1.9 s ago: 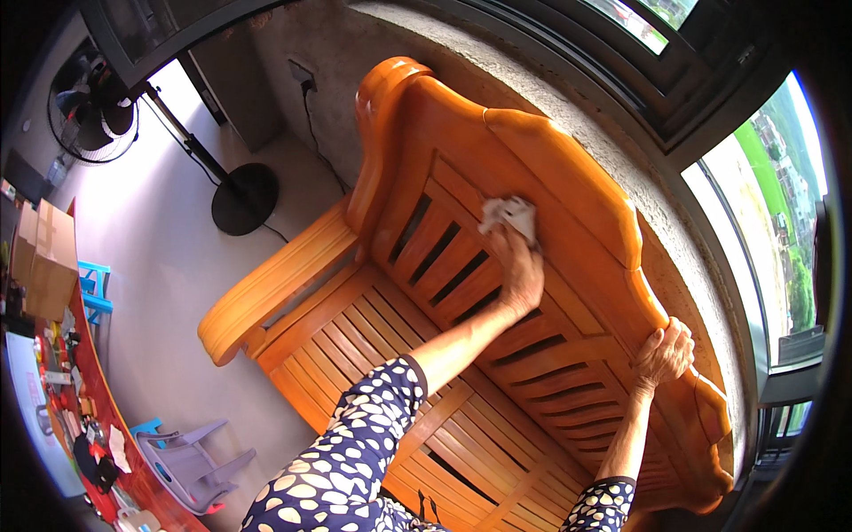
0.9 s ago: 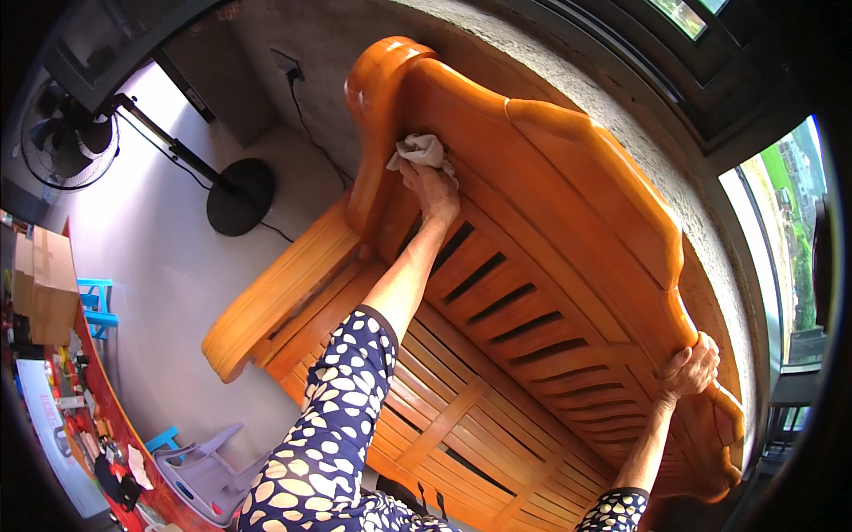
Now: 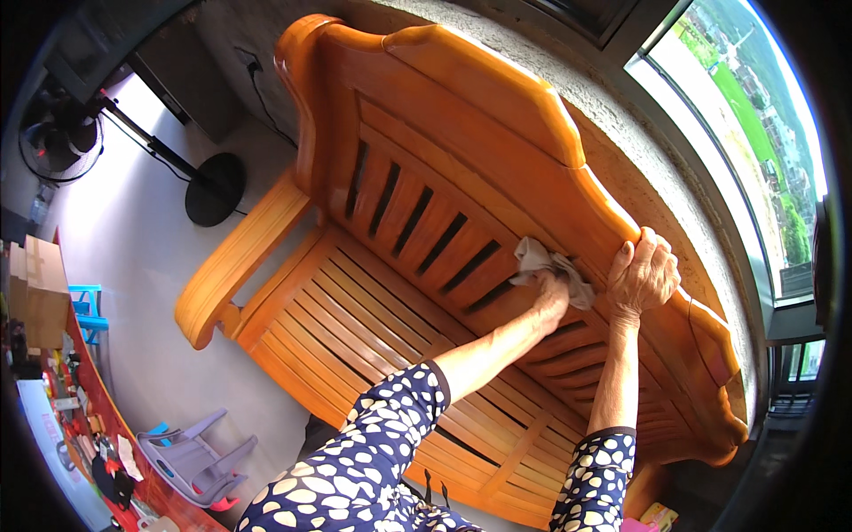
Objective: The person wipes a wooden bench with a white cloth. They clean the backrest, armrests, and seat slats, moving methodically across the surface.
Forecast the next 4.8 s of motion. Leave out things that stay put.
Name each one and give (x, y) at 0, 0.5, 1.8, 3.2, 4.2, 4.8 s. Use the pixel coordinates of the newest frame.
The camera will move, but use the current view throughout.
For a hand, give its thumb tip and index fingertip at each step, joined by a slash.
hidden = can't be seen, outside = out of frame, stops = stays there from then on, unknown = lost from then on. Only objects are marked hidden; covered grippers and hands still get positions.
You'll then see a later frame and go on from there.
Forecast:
white cloth: (550, 267) (515, 218) (396, 156) (305, 48) (320, 31) (294, 81)
left hand: (548, 260)/(540, 257) (509, 211)/(506, 208) (403, 154)/(399, 148) (319, 69)/(300, 38) (342, 36)/(325, 22) (320, 81)/(280, 61)
right hand: (629, 239)/(646, 228) (629, 240)/(646, 229) (640, 254)/(657, 242) (650, 263)/(667, 253) (504, 114)/(503, 70) (442, 83)/(441, 33)

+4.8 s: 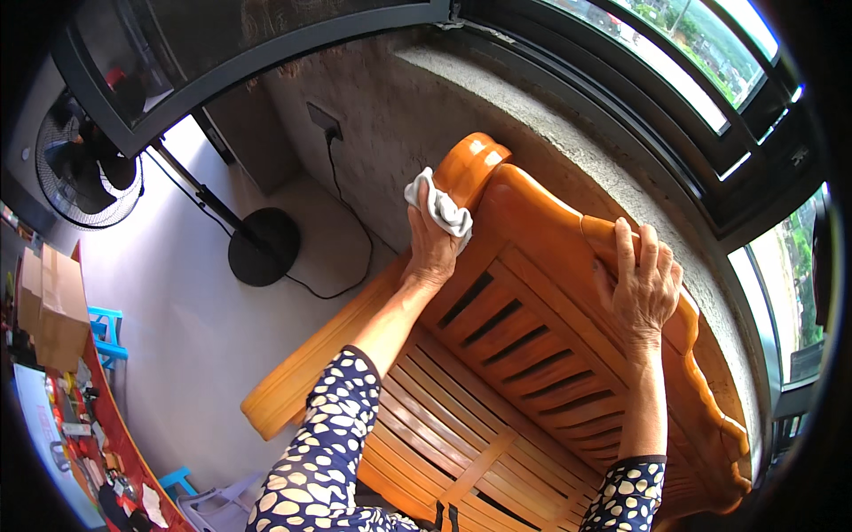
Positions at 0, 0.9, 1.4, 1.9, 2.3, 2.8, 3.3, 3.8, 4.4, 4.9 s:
white cloth: (441, 206) (441, 232) (410, 289) (452, 248) (457, 251) (409, 308) (357, 333) (336, 337) (343, 327) (367, 302)
left hand: (468, 212)/(425, 176) (463, 251)/(425, 212) (424, 303)/(398, 267) (460, 262)/(449, 230) (470, 259)/(473, 240) (420, 322)/(428, 306) (358, 346)/(350, 327) (307, 342)/(320, 329) (325, 366)/(307, 343) (321, 364)/(306, 342)
right hand: (607, 262)/(625, 221) (618, 259)/(633, 221) (620, 259)/(634, 221) (613, 259)/(630, 220) (617, 260)/(632, 221) (620, 260)/(633, 220) (628, 257)/(635, 219) (331, 360)/(338, 336) (351, 339)/(357, 322) (363, 324)/(366, 308)

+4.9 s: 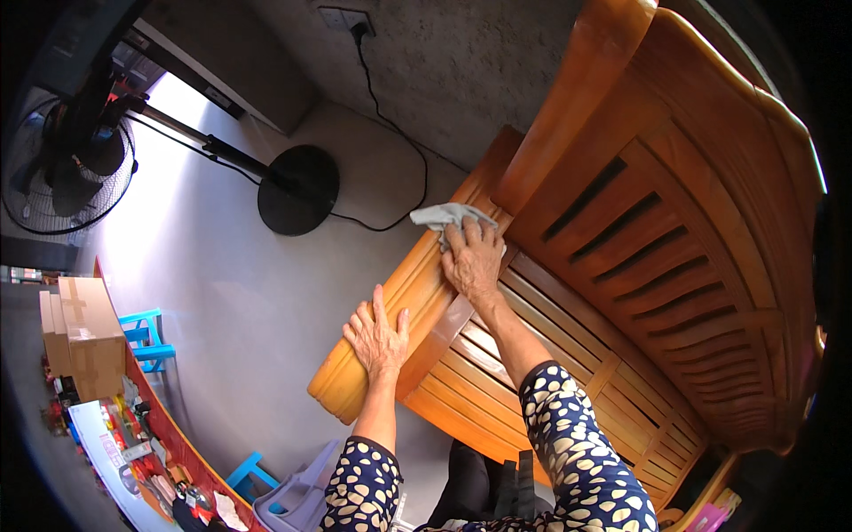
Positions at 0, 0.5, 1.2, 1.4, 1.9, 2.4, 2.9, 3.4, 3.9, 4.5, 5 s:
white cloth: (453, 219) (415, 285) (448, 232) (427, 284) (434, 241) (500, 154) (489, 170) (467, 223) (454, 223) (377, 294) (333, 368)
right hand: (451, 249)/(453, 227) (429, 307)/(423, 289) (443, 260)/(456, 237) (414, 313)/(434, 291) (435, 252)/(448, 239) (498, 151)/(512, 136) (460, 199)/(485, 176) (452, 246)/(468, 231) (448, 252)/(451, 232) (385, 327)/(376, 304) (341, 391)/(335, 384)

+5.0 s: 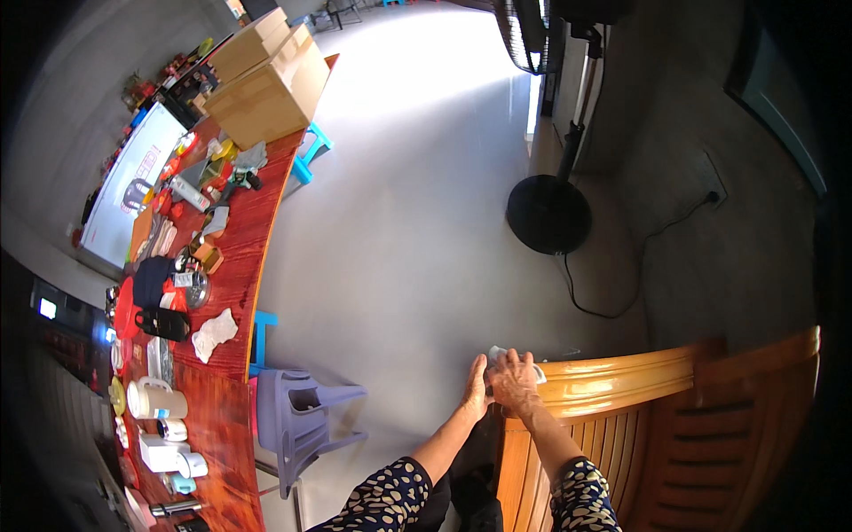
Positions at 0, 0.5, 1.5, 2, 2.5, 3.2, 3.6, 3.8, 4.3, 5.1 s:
white cloth: (511, 363) (532, 386) (592, 351) (520, 361) (526, 387) (608, 403) (643, 388) (666, 384) (612, 405) (601, 405)
left hand: (480, 354)/(483, 356) (495, 363)/(493, 362) (495, 363)/(488, 362) (473, 362)/(495, 357) (505, 353)/(492, 344) (569, 381)/(576, 352) stops
right hand: (497, 383)/(496, 373) (502, 406)/(502, 400) (588, 358)/(588, 353) (479, 368)/(489, 368) (513, 408)/(518, 395) (604, 399)/(615, 406) (657, 388)/(660, 392) (680, 384)/(681, 387) (623, 401)/(617, 388) (613, 401)/(603, 388)

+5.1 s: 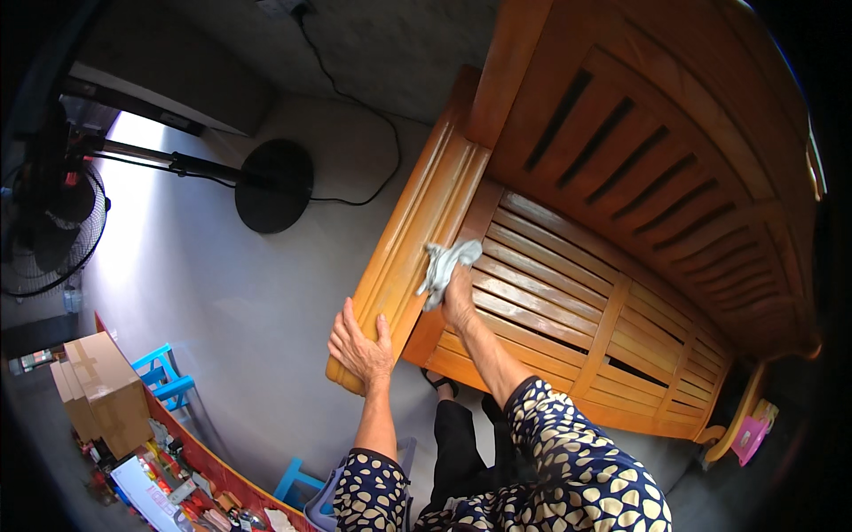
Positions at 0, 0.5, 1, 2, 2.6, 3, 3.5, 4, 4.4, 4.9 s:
white cloth: (447, 267) (411, 327) (411, 329) (432, 290) (462, 203) (441, 251) (462, 202) (423, 280) (449, 239) (489, 188)
left hand: (381, 317)/(347, 301) (375, 316)/(345, 299) (375, 318)/(358, 295) (395, 340)/(362, 303) (399, 341)/(359, 302) (396, 342)/(358, 305) (399, 345)/(359, 306) (395, 335)/(357, 300) (397, 344)/(357, 307) (405, 339)/(363, 304)
right hand: (451, 253)/(432, 254) (413, 322)/(401, 320) (395, 346)/(410, 328) (440, 292)/(436, 280) (460, 224)/(458, 211) (453, 263)/(445, 253) (463, 208)/(453, 194) (436, 299)/(427, 286) (465, 244)/(454, 233) (493, 202)/(494, 184)

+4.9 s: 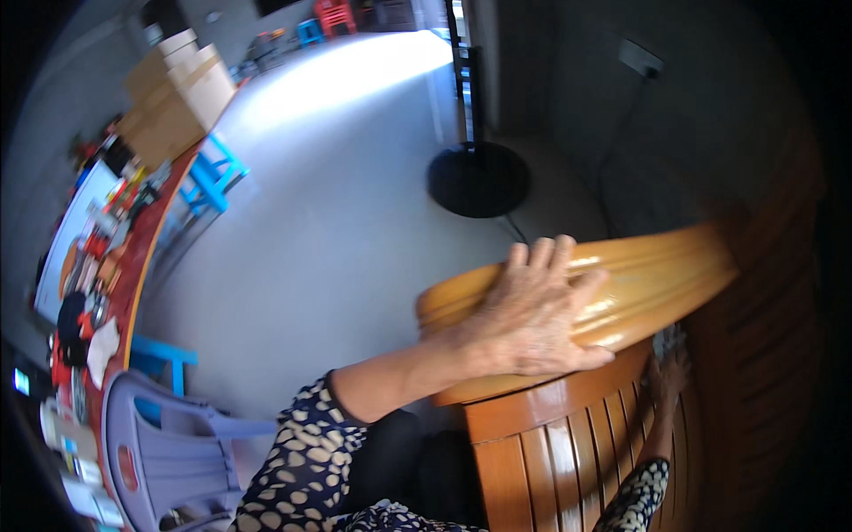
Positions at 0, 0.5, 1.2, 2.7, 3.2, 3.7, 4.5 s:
white cloth: (667, 343) (613, 375) (479, 426) (560, 372) (462, 394) (516, 394) (540, 375)
left hand: (598, 358)/(594, 269) (571, 373)/(582, 265) (528, 383)/(533, 289) (465, 297)/(472, 257) (466, 293)/(474, 253) (468, 294)/(475, 255) (455, 288)/(463, 252)
right hand: (660, 358)/(672, 344) (589, 383)/(592, 365) (472, 457)/(477, 446) (531, 368)/(570, 363) (453, 399)/(463, 384) (471, 380)/(487, 364) (517, 387)/(528, 366)

